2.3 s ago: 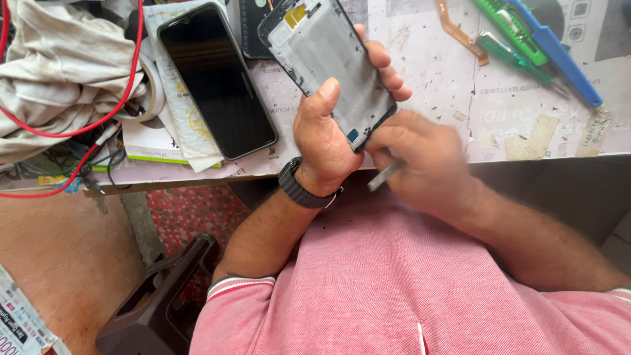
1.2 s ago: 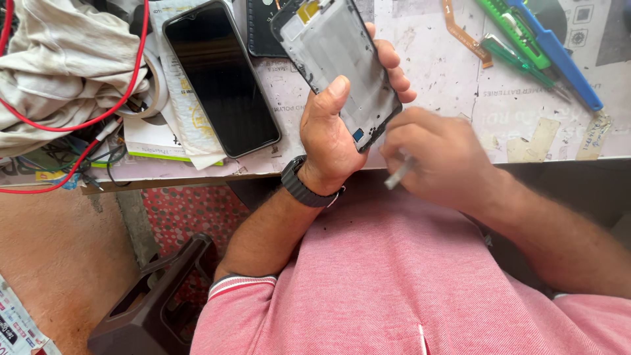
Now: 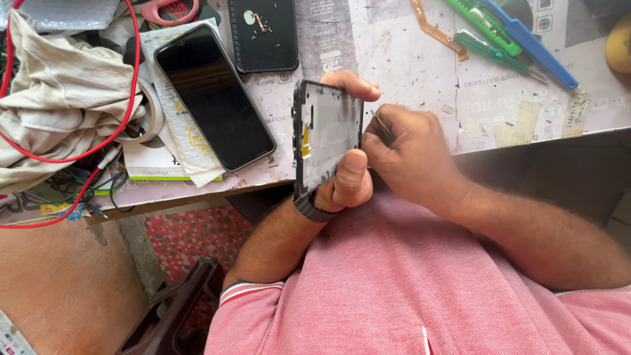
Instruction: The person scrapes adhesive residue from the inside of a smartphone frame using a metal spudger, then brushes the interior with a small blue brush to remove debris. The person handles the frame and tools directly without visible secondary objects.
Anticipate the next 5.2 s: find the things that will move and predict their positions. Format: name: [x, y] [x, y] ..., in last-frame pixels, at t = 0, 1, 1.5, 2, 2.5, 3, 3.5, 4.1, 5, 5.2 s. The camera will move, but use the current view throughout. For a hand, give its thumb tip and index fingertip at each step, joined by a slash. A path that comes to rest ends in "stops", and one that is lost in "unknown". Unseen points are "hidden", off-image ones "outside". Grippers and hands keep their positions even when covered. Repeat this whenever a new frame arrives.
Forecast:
smartphone frame with grey interior: [328, 136] [307, 71] [300, 72] [301, 72] [302, 70] [301, 73] [305, 71] [304, 74] [313, 65] [315, 64]
thin metal spudger: [382, 123] [401, 113] [394, 112] [401, 103] [403, 110] [409, 93] [374, 154] [409, 149] [419, 171] [390, 179]
left hand: [355, 155]/[359, 96] [307, 100]/[335, 49] [301, 100]/[328, 45] [302, 98]/[328, 44] [303, 99]/[330, 44] [302, 100]/[328, 45] [312, 100]/[331, 45] [305, 96]/[329, 46] [305, 86]/[338, 44] [306, 84]/[341, 41]
right hand: [368, 136]/[379, 141] [367, 136]/[366, 138] [361, 126]/[361, 145] [368, 118]/[371, 139] [366, 124]/[373, 138] [377, 96]/[371, 129] [366, 129]/[363, 120] [400, 119]/[416, 114] [393, 147]/[399, 137] [389, 157]/[380, 129]

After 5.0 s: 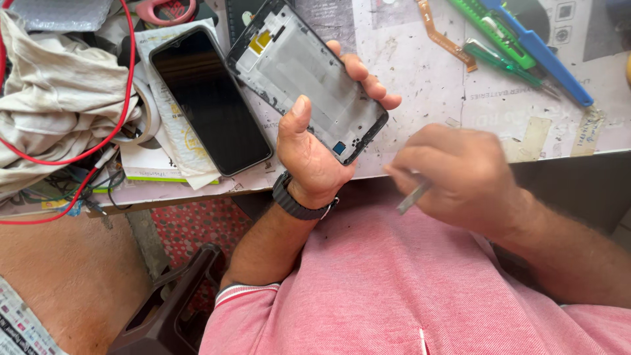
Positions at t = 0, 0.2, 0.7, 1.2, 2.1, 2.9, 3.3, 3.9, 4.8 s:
smartphone frame with grey interior: [308, 81] [309, 79] [315, 76] [318, 69] [205, 141] hidden hidden [186, 146] [288, 129]
thin metal spudger: [414, 197] [385, 197] [394, 194] [491, 99] hidden hidden hidden hidden [604, 123]
blue toothbrush: [546, 59] [546, 59] [546, 59] [546, 59] [495, 91] [493, 116] [493, 116] [493, 116] [401, 194]
left hand: [298, 104]/[335, 58] [299, 101]/[338, 55] [303, 99]/[343, 54] [307, 95]/[347, 41] [192, 183]/[236, 113] unknown
right hand: [388, 169]/[395, 162] [385, 176]/[376, 149] [387, 173]/[375, 149] [484, 125]/[487, 102] [489, 100]/[510, 89] [404, 221]/[400, 154] [375, 193]/[381, 112] [444, 145]/[440, 134] [420, 193]/[404, 182]

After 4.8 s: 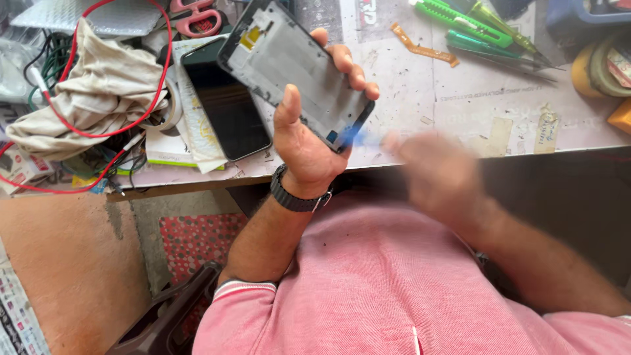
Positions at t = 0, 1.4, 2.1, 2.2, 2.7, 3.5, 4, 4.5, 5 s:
smartphone frame with grey interior: [296, 75] [305, 77] [324, 94] [332, 93] [353, 116] [363, 122] [366, 128] [367, 129] [371, 135]
blue toothbrush: [386, 142] [385, 154] [412, 141] [412, 110] [432, 119] [457, 107] [429, 139] [426, 141] [397, 135]
left hand: [287, 90]/[324, 42] [293, 95]/[332, 54] [315, 102]/[359, 72] [320, 104]/[364, 76] [332, 104]/[384, 101] [340, 98]/[396, 110] [341, 101]/[397, 110] [332, 98]/[395, 110] [318, 89]/[404, 125]
right hand: [404, 152]/[389, 135] [413, 147]/[394, 131] [438, 152]/[415, 132] [441, 142]/[418, 121] [435, 146]/[420, 136] [456, 115]/[446, 108] [462, 118]/[446, 118] [439, 137]/[408, 132] [419, 129]/[389, 122]

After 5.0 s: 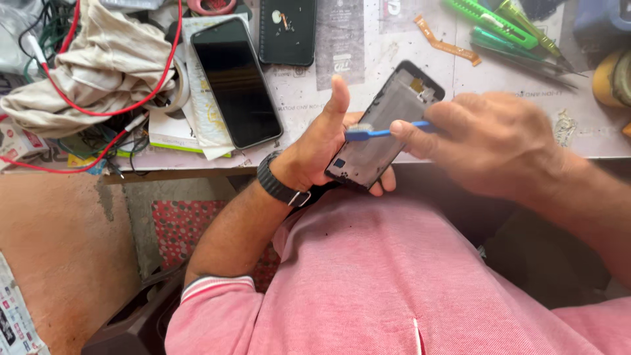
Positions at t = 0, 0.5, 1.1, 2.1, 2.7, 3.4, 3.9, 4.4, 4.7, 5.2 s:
smartphone frame with grey interior: [383, 128] [388, 129] [386, 113] [397, 121] [382, 110] [339, 72] [326, 72] [306, 66] [295, 68] [336, 85]
blue toothbrush: [412, 127] [441, 96] [463, 65] [475, 63] [466, 96] [372, 155] [405, 133] [463, 108] [507, 79] [507, 83]
left hand: [329, 78]/[415, 118] [330, 79]/[425, 112] [322, 72]/[419, 93] [342, 86]/[428, 107] [322, 87]/[412, 96] [267, 83]/[370, 46] [275, 92]/[352, 37] [263, 85]/[334, 35] [247, 83]/[322, 36] [293, 80]/[360, 55]
right hand: [433, 122]/[403, 114] [442, 105]/[421, 89] [501, 86]/[473, 61] [504, 83]/[482, 62] [476, 128]/[459, 118] [410, 177]/[381, 154] [441, 146]/[415, 127] [488, 131]/[475, 111] [529, 93]/[524, 77] [535, 24]/[531, 17]

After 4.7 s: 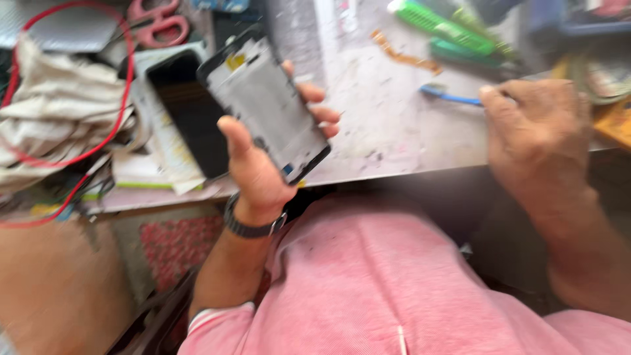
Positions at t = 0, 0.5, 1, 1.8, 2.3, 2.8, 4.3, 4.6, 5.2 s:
smartphone frame with grey interior: [264, 106] [306, 119] [310, 131] [340, 132] [344, 129] [326, 130] stops
blue toothbrush: [473, 101] [474, 104] [450, 103] [447, 121] [451, 128] [468, 149] [233, 181] [241, 181] [255, 186]
left hand: [216, 126]/[291, 71] [262, 118]/[331, 84] [247, 122]/[332, 108] [318, 126]/[345, 122] [333, 127]/[336, 112] [311, 138]/[294, 114] [170, 161]/[167, 164] unknown
right hand: [496, 113]/[488, 100] [494, 49]/[489, 42] [470, 121]/[466, 118] [450, 115]/[452, 117] [439, 133]/[431, 127] [455, 147]/[467, 142] [234, 186]/[228, 175] [237, 182]/[234, 172] [250, 183]/[251, 176]

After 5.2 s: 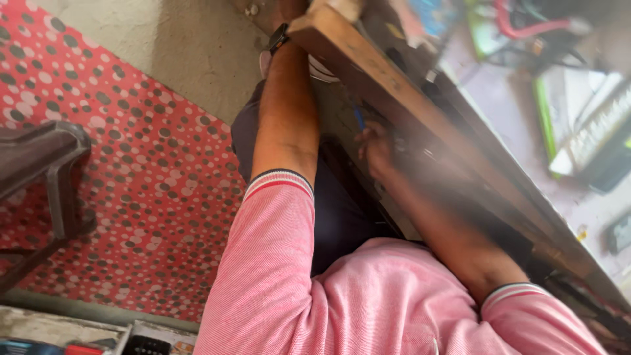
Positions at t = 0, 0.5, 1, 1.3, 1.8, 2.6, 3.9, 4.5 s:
smartphone frame with grey interior: [620, 232] [620, 232] [620, 232] [620, 232] [620, 232] [613, 205] [612, 305] [572, 295]
blue toothbrush: [360, 120] [434, 208] [469, 261] [477, 306] [521, 332] [476, 299] [538, 346] outside
right hand: [362, 114]/[360, 104] [448, 229]/[441, 214] [487, 282]/[489, 268] [486, 328]/[489, 303] [542, 321]/[533, 309] [500, 283]/[481, 284] [534, 352]/[546, 335] outside

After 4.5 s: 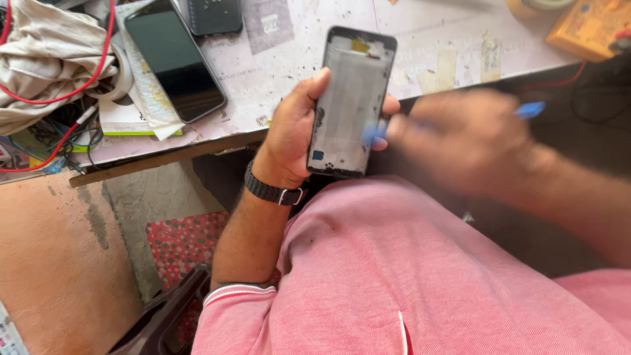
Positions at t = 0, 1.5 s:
smartphone frame with grey interior: [351, 102] [354, 131]
blue toothbrush: [439, 122] [428, 101]
left hand: [323, 71]/[378, 77] [330, 95]/[387, 107]
right hand: [406, 141]/[393, 129] [455, 109]/[435, 103]

